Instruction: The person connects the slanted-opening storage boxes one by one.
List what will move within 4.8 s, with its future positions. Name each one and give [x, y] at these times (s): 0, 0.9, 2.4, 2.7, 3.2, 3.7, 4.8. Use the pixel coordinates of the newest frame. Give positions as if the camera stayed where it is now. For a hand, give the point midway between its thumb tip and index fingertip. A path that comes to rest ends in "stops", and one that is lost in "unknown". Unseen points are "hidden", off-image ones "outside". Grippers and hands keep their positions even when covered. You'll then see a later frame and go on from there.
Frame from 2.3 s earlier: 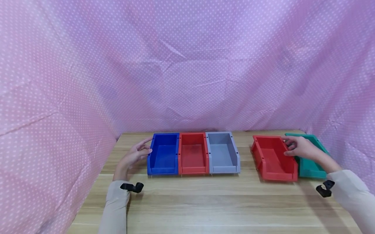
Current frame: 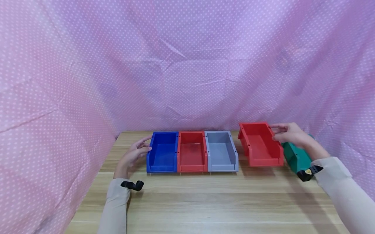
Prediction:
red storage box: [260, 144] [253, 141] [253, 142] [253, 143] stops
right hand: [271, 133] [263, 130] [263, 130] [262, 132] [262, 133] [262, 132] [240, 135]

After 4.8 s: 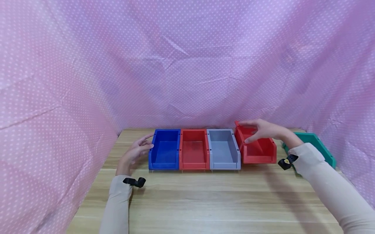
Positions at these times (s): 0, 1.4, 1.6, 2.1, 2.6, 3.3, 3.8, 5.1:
right hand: [243, 134] [241, 138] [241, 138] [240, 138] [239, 139] [238, 139] stops

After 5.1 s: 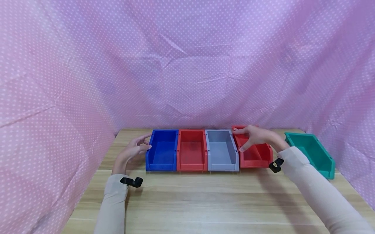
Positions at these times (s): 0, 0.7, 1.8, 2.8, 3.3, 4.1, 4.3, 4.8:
red storage box: [253, 149] [251, 150] [251, 150] [251, 151] [250, 151] [251, 152] [251, 152] [246, 152]

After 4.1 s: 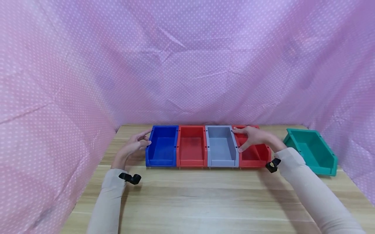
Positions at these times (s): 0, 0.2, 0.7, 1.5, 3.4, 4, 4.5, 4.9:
red storage box: [251, 149] [252, 149] [246, 149] [238, 147] stops
green storage box: [310, 151] [310, 151] [310, 151] [310, 151] [303, 151] [294, 146] [286, 142] [280, 138]
blue storage box: [162, 146] [162, 146] [157, 146] [149, 145] stops
red storage box: [192, 146] [192, 146] [186, 146] [179, 146] stops
gray storage box: [221, 146] [221, 146] [216, 146] [208, 146] stops
left hand: [148, 136] [148, 137] [143, 137] [136, 134] stops
right hand: [235, 141] [235, 141] [230, 141] [266, 129] [316, 144] unknown

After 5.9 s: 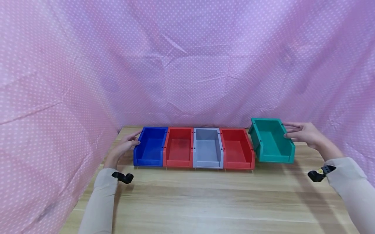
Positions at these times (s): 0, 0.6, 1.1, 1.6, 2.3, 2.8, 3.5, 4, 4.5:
right hand: [285, 130] [284, 132] [283, 130] [281, 131] [281, 132] [281, 132] [281, 132] [282, 127] [266, 128]

